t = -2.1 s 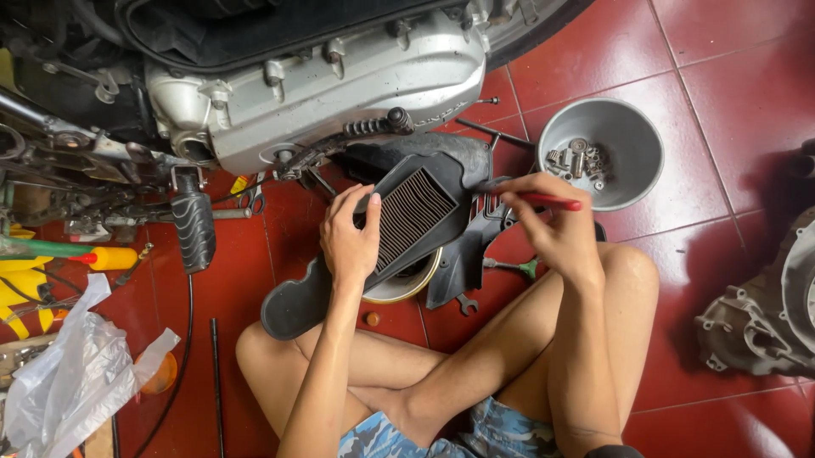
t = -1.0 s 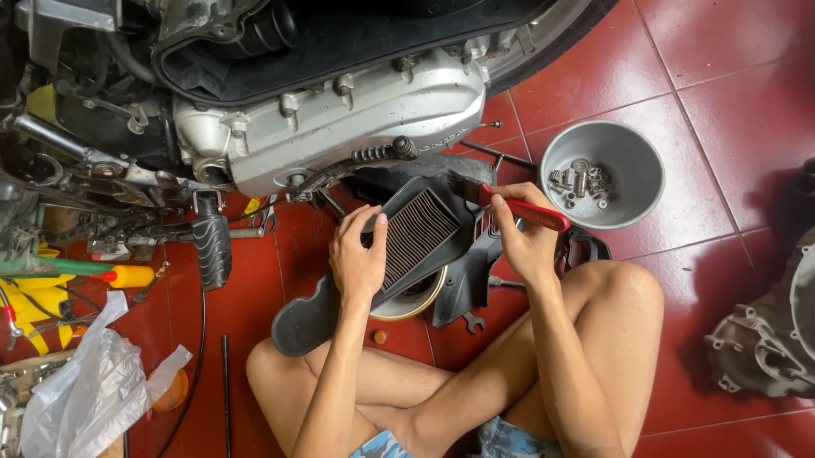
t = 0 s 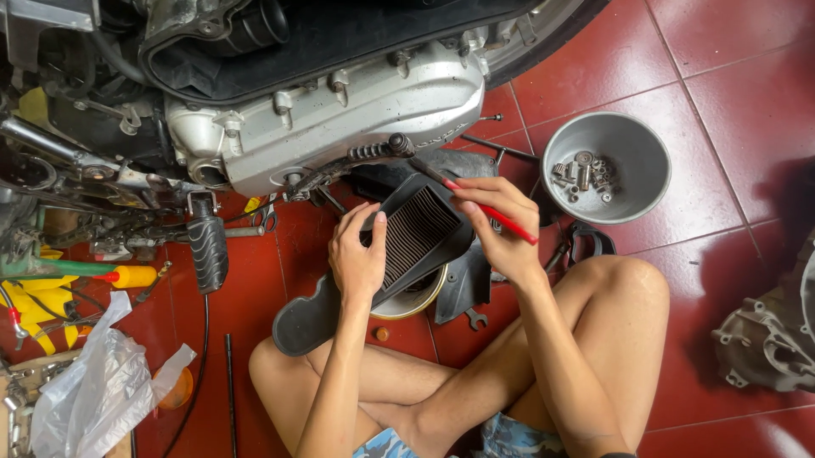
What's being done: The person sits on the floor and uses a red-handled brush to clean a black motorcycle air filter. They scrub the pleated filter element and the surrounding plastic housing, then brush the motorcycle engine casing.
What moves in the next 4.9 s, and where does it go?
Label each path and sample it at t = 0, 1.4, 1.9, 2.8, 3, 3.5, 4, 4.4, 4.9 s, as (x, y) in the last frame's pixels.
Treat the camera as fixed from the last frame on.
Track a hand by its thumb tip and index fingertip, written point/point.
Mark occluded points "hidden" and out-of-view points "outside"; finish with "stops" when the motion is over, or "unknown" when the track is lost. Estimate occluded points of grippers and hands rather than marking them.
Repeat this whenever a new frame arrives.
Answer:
red-handled brush: (471, 200) (461, 205) (491, 194) (499, 216) (516, 211) stops
right hand: (460, 200)/(452, 194) (460, 210)/(447, 196) (489, 195)/(473, 188) (487, 197)/(474, 221) (517, 190)/(495, 214) (504, 190)/(491, 221) (518, 192)/(498, 222) (512, 191)/(494, 218) (507, 189)/(495, 223)

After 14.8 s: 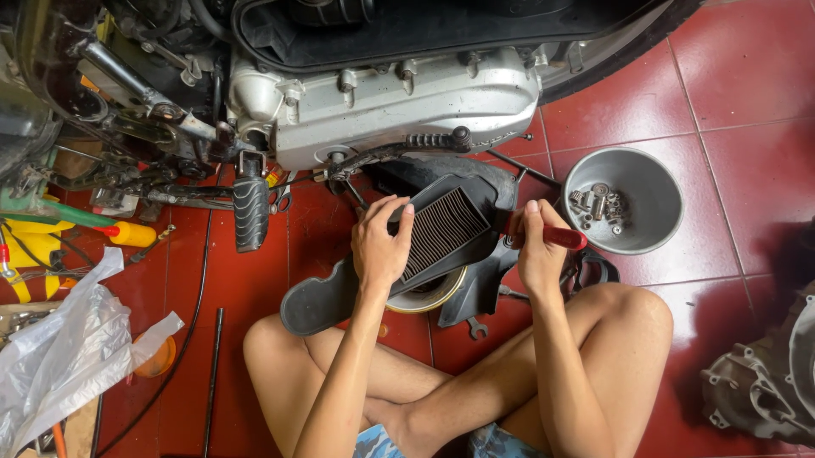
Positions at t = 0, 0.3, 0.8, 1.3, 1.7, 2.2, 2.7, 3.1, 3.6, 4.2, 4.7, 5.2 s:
red-handled brush: (537, 230) (538, 231) (539, 228) (538, 231) (539, 230) (539, 232) (537, 232) (542, 230) (530, 224) (526, 211) (524, 211) (542, 207)
right hand: (532, 201)/(517, 233) (532, 201)/(519, 232) (534, 200)/(519, 229) (532, 202)/(520, 234) (533, 200)/(516, 230) (532, 202)/(521, 236) (528, 204)/(520, 238) (533, 200)/(520, 233) (524, 203)/(515, 210) (510, 209)/(512, 206) (510, 210)/(514, 205) (529, 197)/(530, 199)

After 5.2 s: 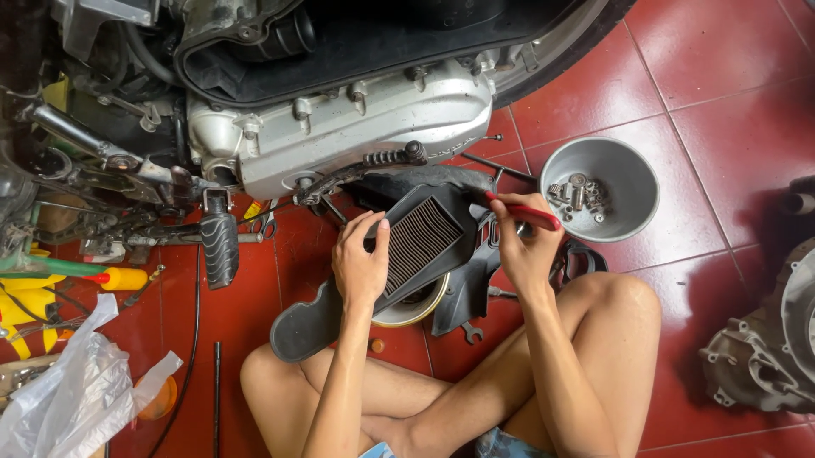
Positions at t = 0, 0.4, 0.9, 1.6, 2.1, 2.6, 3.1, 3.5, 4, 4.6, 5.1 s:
red-handled brush: (508, 206) (517, 207) (583, 202) (485, 215) (479, 223) (504, 229) (490, 232) (500, 234) (503, 244) (506, 234) (488, 272)
right hand: (494, 198)/(496, 200) (506, 196)/(506, 197) (575, 188)/(579, 191) (474, 211)/(476, 210) (461, 216)/(464, 217) (487, 211)/(493, 224) (477, 215)/(486, 231) (487, 213)/(496, 235) (472, 243)/(487, 238) (472, 234)/(489, 234) (450, 279)/(461, 276)

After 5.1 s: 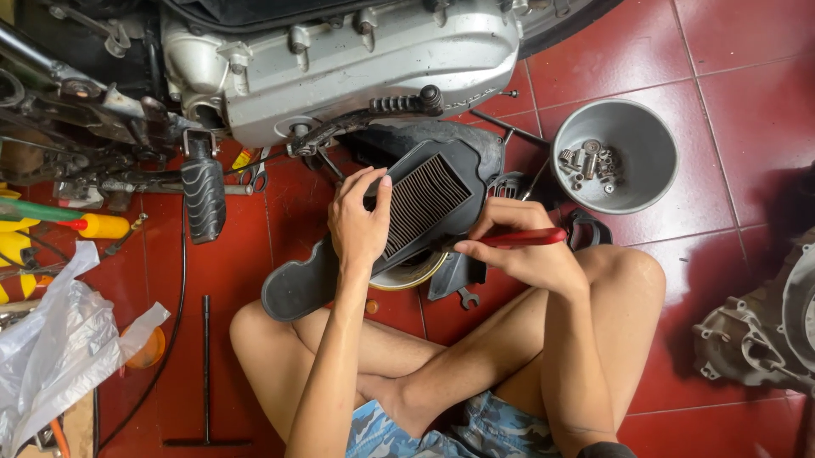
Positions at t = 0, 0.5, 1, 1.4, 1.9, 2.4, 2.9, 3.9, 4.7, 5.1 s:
black pleated motorcycle air filter: (399, 216) (398, 213) (389, 216) (377, 206) (343, 208) (338, 212) (336, 209) (340, 210) (317, 213) (293, 224)
red-handled brush: (499, 240) (478, 239) (521, 216) (543, 198) (522, 196) (491, 204) (478, 208) (476, 205) (517, 208) (491, 199)
left hand: (388, 178)/(387, 171) (387, 175)/(387, 170) (407, 207)/(385, 174) (404, 250)/(375, 169) (373, 248)/(344, 173) (368, 242)/(340, 181) (372, 239)/(339, 177) (374, 240)/(335, 173) (351, 237)/(295, 187) (322, 235)/(284, 197)
right hand: (458, 246)/(469, 243) (444, 239)/(458, 240) (483, 209)/(500, 212) (533, 187)/(536, 188) (524, 184)/(524, 189) (488, 193)/(490, 198) (479, 199)/(477, 203) (473, 195)/(472, 199) (521, 196)/(499, 190) (477, 190)/(484, 186)

